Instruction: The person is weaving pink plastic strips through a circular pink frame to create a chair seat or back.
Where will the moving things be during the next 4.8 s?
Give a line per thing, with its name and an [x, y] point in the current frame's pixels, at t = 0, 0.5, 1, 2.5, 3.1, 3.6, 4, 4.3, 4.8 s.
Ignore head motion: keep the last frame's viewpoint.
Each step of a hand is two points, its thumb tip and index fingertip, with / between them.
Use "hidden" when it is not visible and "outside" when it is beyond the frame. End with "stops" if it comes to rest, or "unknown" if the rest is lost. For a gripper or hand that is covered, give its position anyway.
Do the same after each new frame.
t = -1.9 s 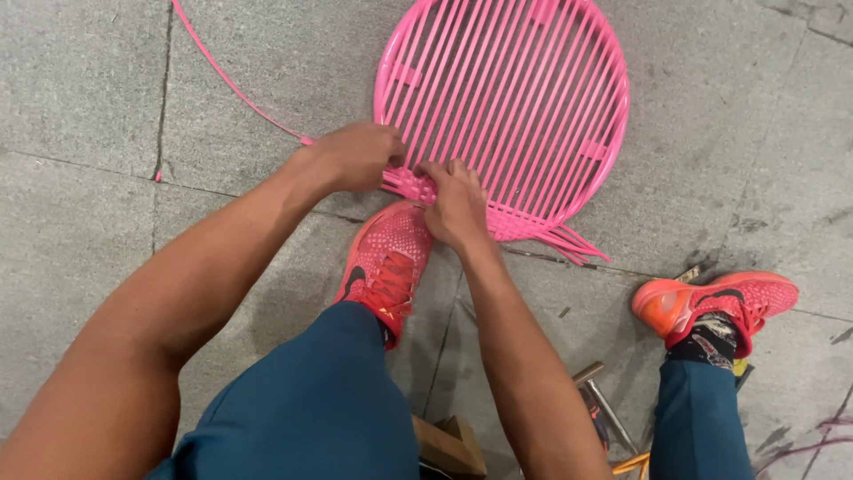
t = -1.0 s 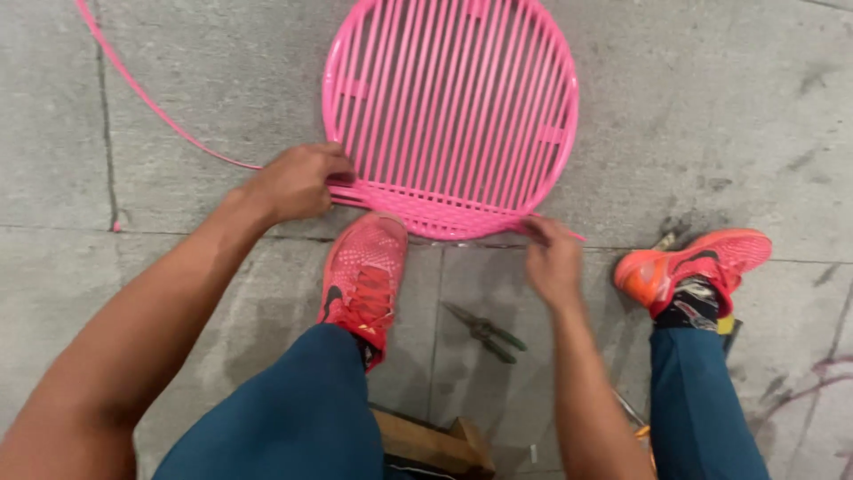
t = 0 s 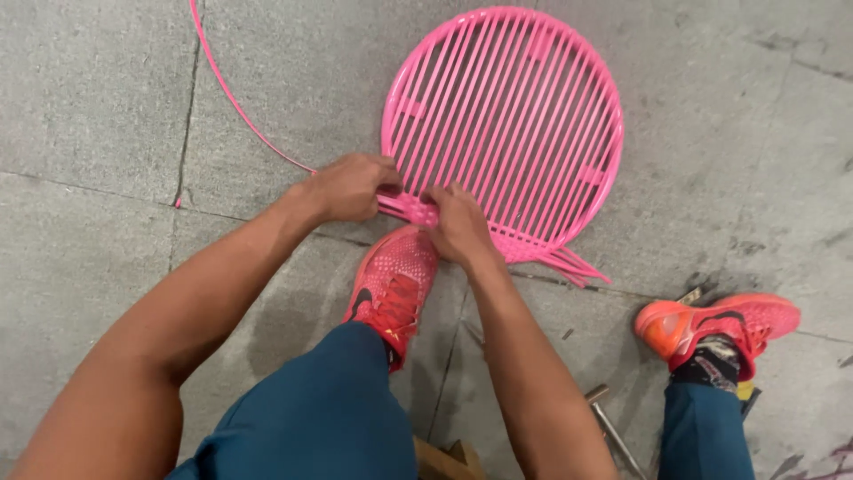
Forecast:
long pink plastic strip: [251, 125] [226, 119] [187, 167] [257, 125] [370, 141] [389, 155] [401, 150] [389, 144] [386, 141]
green-handled snips: [475, 335] [489, 359] [389, 267] hidden [500, 345] stops
left hand: [375, 198]/[394, 190] [274, 175]/[274, 163] [275, 214]/[279, 208] [371, 146]/[364, 146] [356, 155]/[350, 153] [358, 161]/[360, 161] [374, 144]/[366, 140] [373, 138]/[363, 134] [351, 134]/[359, 137]
right hand: [427, 226]/[426, 197] [489, 379]/[507, 351] [395, 286]/[393, 286] [411, 137]/[414, 138] [443, 147]/[463, 157] [479, 158]/[489, 168] [506, 163]/[520, 170] [505, 166]/[509, 162] [509, 175]/[521, 181]

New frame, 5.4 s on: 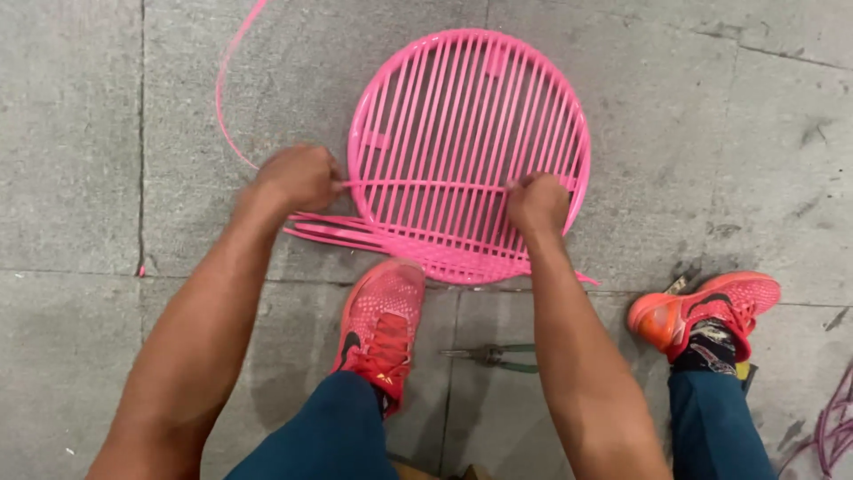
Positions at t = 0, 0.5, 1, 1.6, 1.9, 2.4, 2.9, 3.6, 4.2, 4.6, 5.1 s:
long pink plastic strip: [367, 183] [361, 175] [343, 174] [358, 172] [369, 177] [362, 173] [338, 188] [360, 196] [354, 189] [264, 165] [260, 163]
left hand: [326, 182]/[328, 176] [317, 175]/[316, 173] [288, 183]/[298, 170] [314, 164]/[311, 159] [333, 177]/[336, 173] [320, 172]/[325, 165] [293, 205]/[291, 200] [335, 194]/[340, 190] [332, 185]/[351, 177] [336, 191]/[343, 193] [327, 196]/[347, 197]
right hand: [508, 183]/[520, 189] [537, 193]/[551, 196] [529, 199]/[547, 202] [547, 208]/[558, 207] [556, 209]/[570, 214] [569, 207]/[568, 208] [602, 255]/[612, 253] [623, 238]/[626, 230] [408, 208]/[388, 191] [402, 219]/[377, 197] [409, 215]/[376, 201]

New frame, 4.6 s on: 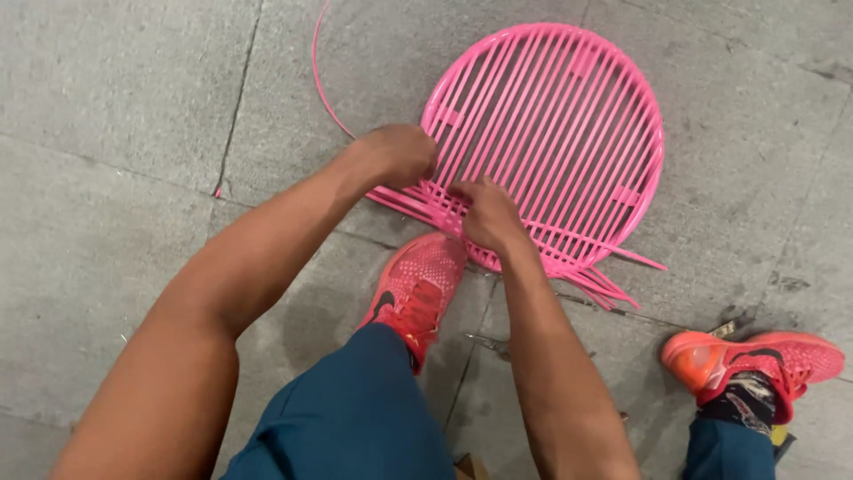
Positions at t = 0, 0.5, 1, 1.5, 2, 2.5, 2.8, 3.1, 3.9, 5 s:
left hand: [412, 174]/[418, 177] [404, 177]/[422, 182] [392, 184]/[421, 187] [386, 188]/[420, 184] [455, 233]/[476, 204] [473, 261]/[494, 204] [474, 261]/[492, 209] [473, 262]/[491, 212] [523, 275]/[558, 233] [519, 270]/[550, 241]
right hand: [470, 213]/[450, 187] [478, 211]/[448, 191] [467, 213]/[447, 193] [460, 225]/[448, 191] [521, 224]/[506, 194] [508, 268]/[517, 214] [504, 270]/[515, 219] [503, 269]/[513, 220] [570, 276]/[589, 233] [558, 275]/[576, 249]

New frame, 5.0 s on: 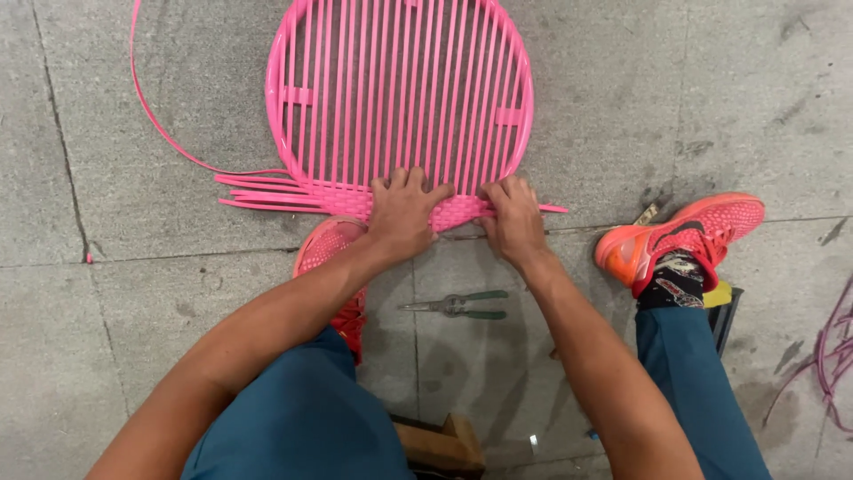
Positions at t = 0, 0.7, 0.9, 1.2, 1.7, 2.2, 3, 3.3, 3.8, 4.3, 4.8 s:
long pink plastic strip: [200, 163] [186, 166] [176, 140] [167, 137] [60, 121] [49, 135] outside [304, 308] outside [125, 148] [108, 146]
green-handled snips: [453, 305] [453, 305] [453, 305] [470, 312] [289, 256] [266, 226] [471, 325] stops
left hand: [434, 230]/[452, 190] [424, 238]/[438, 196] [285, 184]/[291, 149] [164, 156]/[171, 134] [153, 165]/[153, 165] [144, 172]/[141, 174] [312, 249]/[312, 234] [48, 250]/[55, 244] [199, 224]/[198, 180] [260, 168]/[259, 173] [256, 180]/[265, 169]
right hand: [476, 220]/[481, 189] [469, 253]/[475, 222] [464, 323]/[455, 284] [479, 331]/[475, 300] [263, 255]/[261, 256] [237, 217]/[242, 232] [475, 253]/[462, 241] [624, 216]/[623, 204] [358, 190]/[364, 195] [303, 147]/[321, 151] [318, 145]/[343, 152]

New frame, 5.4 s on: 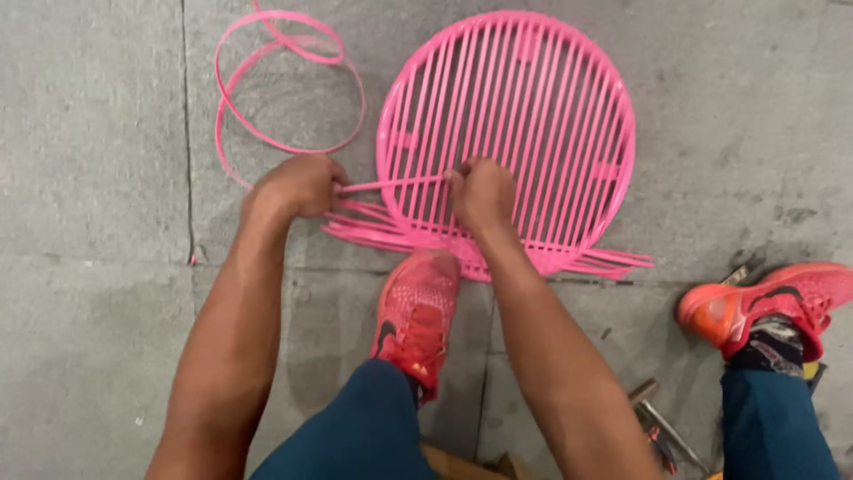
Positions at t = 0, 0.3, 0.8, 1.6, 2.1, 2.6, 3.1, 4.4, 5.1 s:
long pink plastic strip: [224, 157] [226, 161] [233, 158] [253, 141] [254, 127] [265, 141] [355, 190] [269, 165] [293, 176]
left hand: [342, 197]/[347, 196] [347, 196]/[346, 194] [342, 191]/[338, 190] [349, 185]/[346, 179] [336, 172]/[337, 163] [350, 178]/[342, 171] [336, 196]/[334, 188] [341, 206]/[360, 206] [394, 231]/[409, 204]
right hand: [449, 173]/[459, 177] [456, 178]/[474, 187] [485, 176]/[502, 182] [540, 178]/[552, 182] [557, 189]/[571, 192] [574, 187]/[585, 193] [702, 240]/[715, 227] [416, 225]/[387, 204] [427, 230]/[403, 217]

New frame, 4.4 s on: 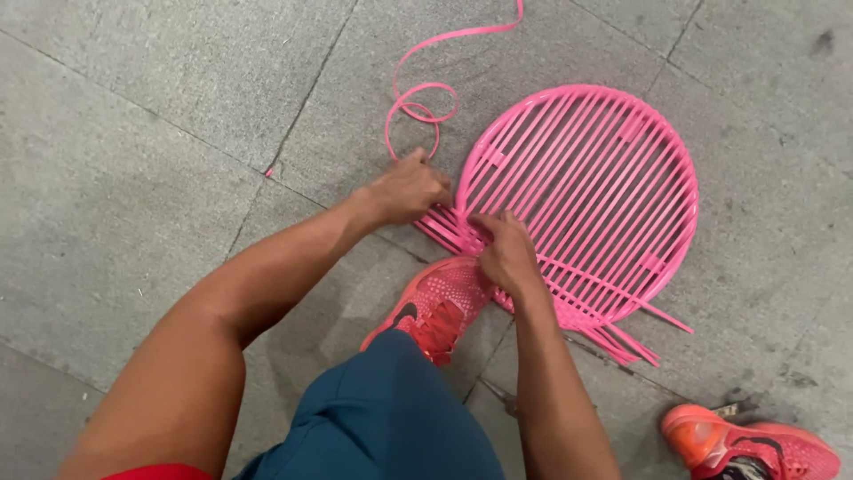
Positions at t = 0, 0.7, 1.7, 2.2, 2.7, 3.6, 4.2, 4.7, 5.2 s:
long pink plastic strip: [391, 140] [411, 159] [396, 147] [389, 142] [384, 151] [382, 147] [377, 149] [384, 145] [377, 141]
left hand: [432, 202]/[446, 210] [474, 245]/[497, 227] [478, 218]/[496, 236] [510, 292]/[531, 271] [526, 311]/[562, 265] [531, 312]/[559, 275] [567, 307]/[596, 293] [567, 305]/[598, 294] [567, 307]/[590, 298]
right hand: [490, 248]/[472, 218] [497, 256]/[481, 236] [563, 274]/[526, 254] [578, 274]/[550, 253] [564, 324]/[580, 272] [576, 326]/[594, 284] [608, 308]/[611, 304] [597, 309]/[602, 305] [597, 315]/[604, 307]

